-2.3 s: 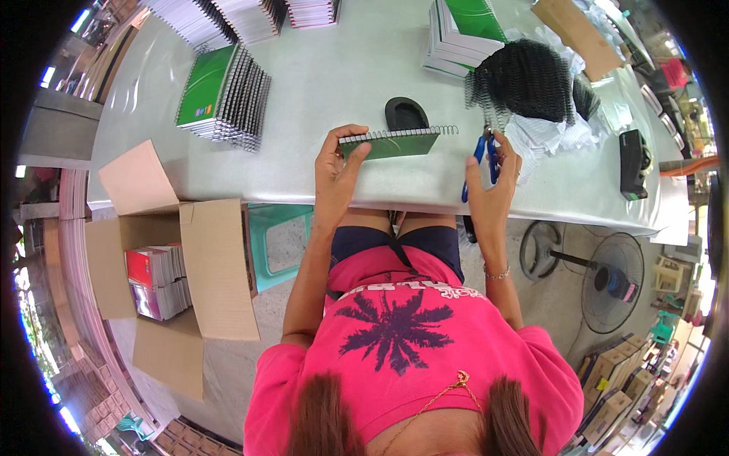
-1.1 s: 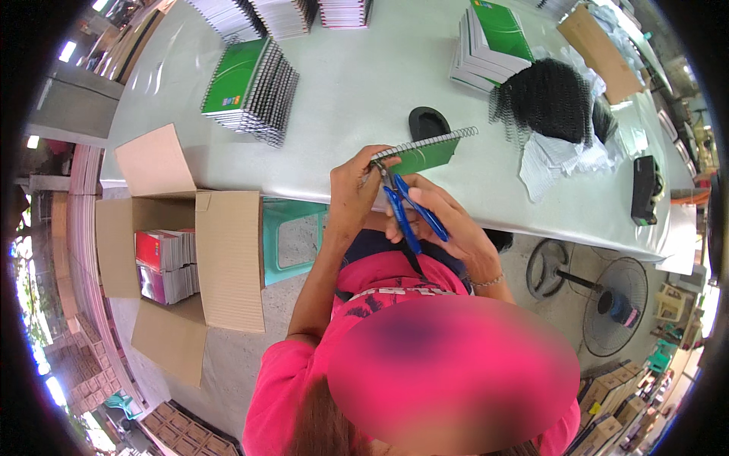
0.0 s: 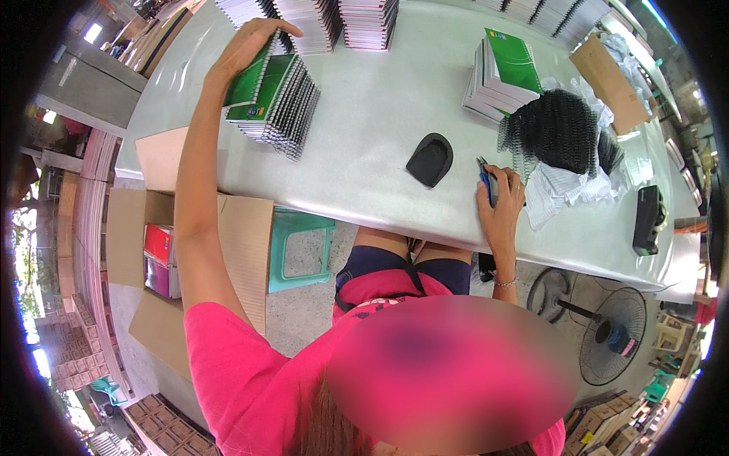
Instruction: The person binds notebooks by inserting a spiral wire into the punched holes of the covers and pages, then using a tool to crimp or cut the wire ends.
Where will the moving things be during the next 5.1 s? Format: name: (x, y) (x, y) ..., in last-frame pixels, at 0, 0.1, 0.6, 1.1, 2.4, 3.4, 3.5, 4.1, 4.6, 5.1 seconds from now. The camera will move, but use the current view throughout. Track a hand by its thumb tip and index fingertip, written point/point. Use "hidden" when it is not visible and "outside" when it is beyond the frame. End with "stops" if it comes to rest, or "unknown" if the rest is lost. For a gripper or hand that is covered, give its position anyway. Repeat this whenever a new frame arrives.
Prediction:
green notebook: (251, 75) (259, 82) (262, 92) (262, 91) stops
green notebook: (514, 59) (514, 59) (514, 59) (514, 59) (392, 169) (386, 177) stops
black spiral wire coil: hidden hidden hidden hidden (614, 161) (537, 190) (503, 209) (471, 184) stops
left hand: (275, 29)/(295, 34) (287, 35)/(301, 43) (293, 48)/(305, 60) (286, 52)/(302, 51) (380, 166)/(383, 159) (426, 194)/(403, 171) (432, 192)/(402, 169) (429, 184)/(405, 169) (428, 185)/(404, 166) (408, 178)/(376, 149)
right hand: (482, 186)/(489, 168) (482, 186)/(489, 168) (481, 188)/(488, 169) (542, 138)/(545, 128) (608, 157)/(614, 161) (570, 176)/(541, 147) (509, 177)/(487, 158) (459, 189)/(451, 170) (446, 186)/(442, 177) (436, 178)/(440, 171)

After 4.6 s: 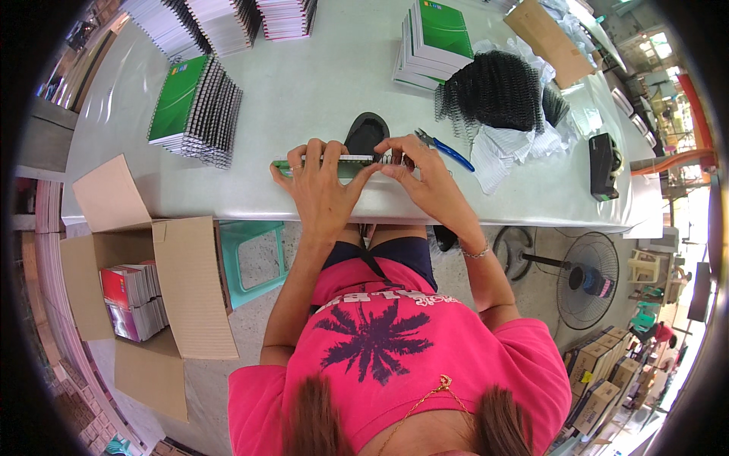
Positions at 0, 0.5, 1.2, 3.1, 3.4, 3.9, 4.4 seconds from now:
black rubber heel-shaped pad: (367, 136) (367, 136) (365, 140) (396, 180) (387, 177) (374, 168) (364, 147)
green notebook: (327, 166) (323, 166) (322, 175) (338, 177) (335, 177) (336, 173) (344, 169)
black spiral wire coil: (415, 161) (416, 158) (400, 197) (406, 205) (379, 196) (388, 190) (368, 177)
left hand: (369, 167)/(341, 152) (347, 164)/(308, 140) (344, 183)/(305, 156) (356, 187)/(316, 152) (355, 184)/(312, 143) stops
right hand: (388, 165)/(382, 156) (377, 159)/(380, 151) (363, 179)/(365, 138) (424, 201)/(389, 184) (398, 182)/(384, 167) (388, 185)/(379, 163) (381, 179)/(369, 162)

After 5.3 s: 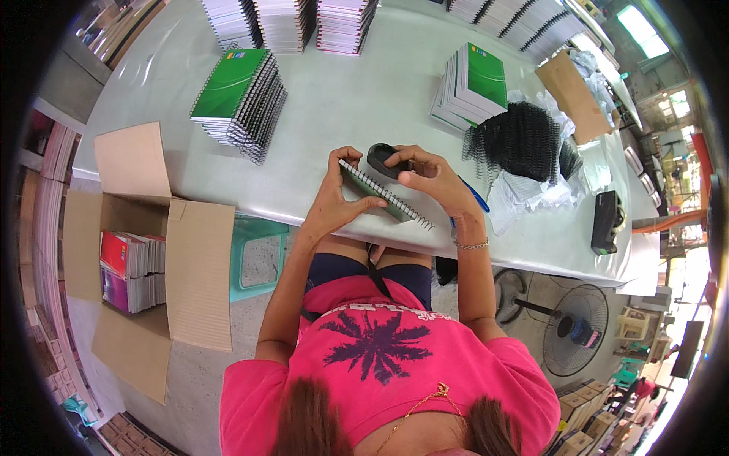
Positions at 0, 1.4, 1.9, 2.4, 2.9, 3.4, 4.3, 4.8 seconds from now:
blue-handled wire cutters: (466, 196) (372, 209) (371, 211) (387, 222) (465, 191) stops
black rubber heel-shaped pad: (388, 161) (412, 155) stops
green notebook: (375, 192) (398, 179) (399, 176) (394, 175) (260, 69) (227, 79) (237, 68) (230, 77)
black spiral wire coil: (386, 195) (402, 168) (401, 164) (393, 162) (231, 46) (201, 76) stops
left hand: (383, 206)/(355, 152) (359, 178)/(367, 162) (357, 180)/(367, 164) (358, 183)/(366, 165) (217, 78)/(209, 70) (194, 91)/(188, 99) (272, 83)/(234, 38) (271, 79)/(233, 38)
right hand: (392, 183)/(386, 167) (367, 219)/(378, 188) (366, 221)/(375, 190) (393, 208)/(376, 204) (455, 198)/(467, 182) (453, 197)/(463, 183) stops

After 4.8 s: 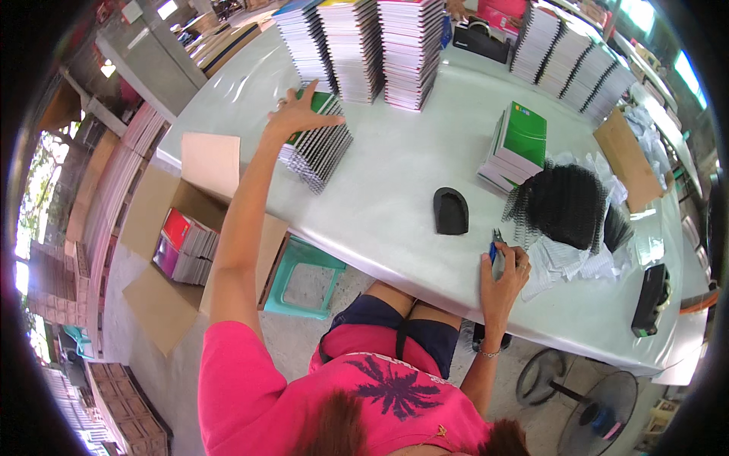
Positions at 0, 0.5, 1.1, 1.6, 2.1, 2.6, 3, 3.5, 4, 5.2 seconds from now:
black rubber heel-shaped pad: (451, 211) (451, 211) (453, 215) (461, 200) stops
green notebook: (526, 133) (526, 133) (526, 133) (530, 136) (504, 180) (456, 221) (399, 229) (419, 236) (410, 228) (411, 227)
black spiral wire coil: hidden hidden hidden hidden hidden hidden (615, 238) (646, 245) (498, 252) (476, 246)
left hand: (342, 124)/(315, 82) (426, 163)/(423, 112) (451, 238)/(464, 201) (461, 217)/(469, 186) (472, 155)/(506, 147) (431, 211)/(447, 205) (391, 233)/(401, 219) (443, 257)/(423, 229) (445, 245)/(427, 226) (445, 244)/(431, 218)
right hand: (486, 260)/(499, 246) (529, 247)/(534, 238) (554, 142)/(551, 148) (539, 149)/(543, 149) (519, 183)/(521, 158) (568, 214)/(564, 201) (605, 232)/(622, 237) (644, 231)/(651, 226) (494, 249)/(492, 230) (462, 244)/(464, 236)

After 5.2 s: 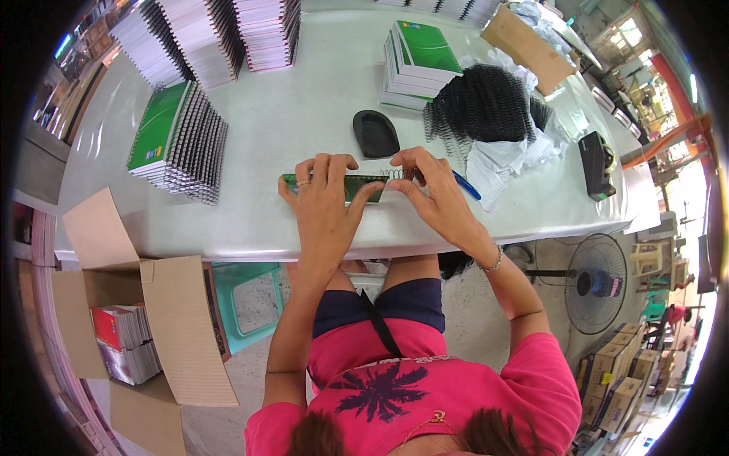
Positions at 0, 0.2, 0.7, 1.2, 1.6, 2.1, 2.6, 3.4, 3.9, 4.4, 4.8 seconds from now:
black rubber heel-shaped pad: (376, 133) (376, 133) (376, 133) (419, 186) (391, 170) (400, 185) (388, 172) (377, 169) (378, 164) (367, 168) (350, 159)
green notebook: (335, 187) (338, 179) (338, 186) (348, 190) (345, 192) (344, 189) (346, 187) (346, 195) stops
black spiral wire coil: (416, 176) (417, 172) (420, 210) (415, 214) (406, 213) (417, 215) (407, 207) (394, 205) (388, 195) (377, 194) (366, 189)
left hand: (379, 189)/(350, 168) (364, 183)/(330, 153) (360, 199)/(321, 168) (365, 200)/(323, 164) (363, 202)/(320, 163) (364, 204)/(309, 141) (363, 203)/(310, 139) (345, 191)/(317, 159) (339, 189)/(319, 156) (332, 186)/(321, 156) (335, 185)/(324, 146)
right hand: (399, 180)/(396, 172) (393, 176)/(395, 169) (386, 152)/(381, 132) (446, 198)/(411, 181) (392, 195)/(395, 175) (422, 210)/(399, 185) (405, 201)/(389, 177) (384, 190)/(378, 173) (376, 180)/(376, 166) (373, 190)/(368, 173) (357, 190)/(355, 173)

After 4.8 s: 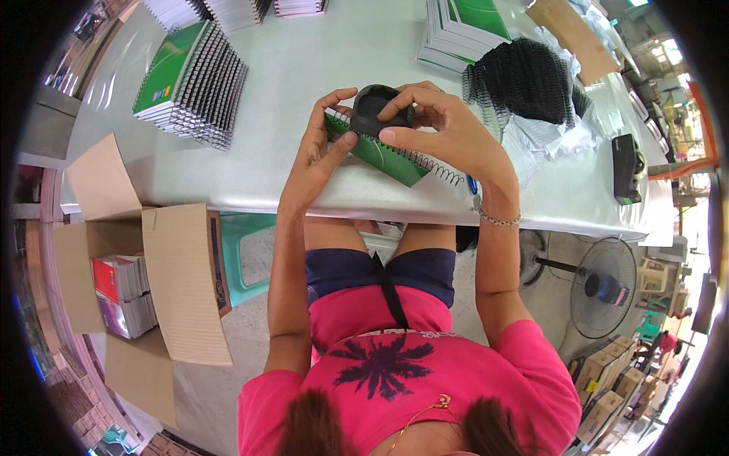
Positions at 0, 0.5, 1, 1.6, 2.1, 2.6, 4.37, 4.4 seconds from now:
blue-handled wire cutters: (473, 179) (473, 179) (499, 165) (360, 199) (360, 197) (451, 168) (491, 156) (491, 156)
black rubber heel-shaped pad: (382, 112) (419, 102) stops
green notebook: (377, 150) (380, 146) (387, 150) (390, 149) (389, 141) (341, 118) (161, 64) (161, 64)
green notebook: (480, 14) (480, 14) (480, 14) (480, 14) (480, 14) (480, 14) (501, 3) outside
black spiral wire coil: (395, 147) (394, 133) (399, 141) (396, 138) (391, 127) (343, 90) (185, 55) (185, 55)
left hand: (361, 138)/(353, 96) (358, 137)/(347, 112) (362, 142)/(352, 128) (345, 153)/(352, 137) (341, 162)/(350, 136) (307, 126)/(296, 107) outside outside
right hand: (386, 146)/(385, 127) (421, 113)/(442, 77) (485, 159)/(508, 135) (356, 207)/(362, 168) (352, 202)/(357, 166) (434, 163)/(437, 141) (497, 16)/(515, 14) (500, 16)/(516, 12)

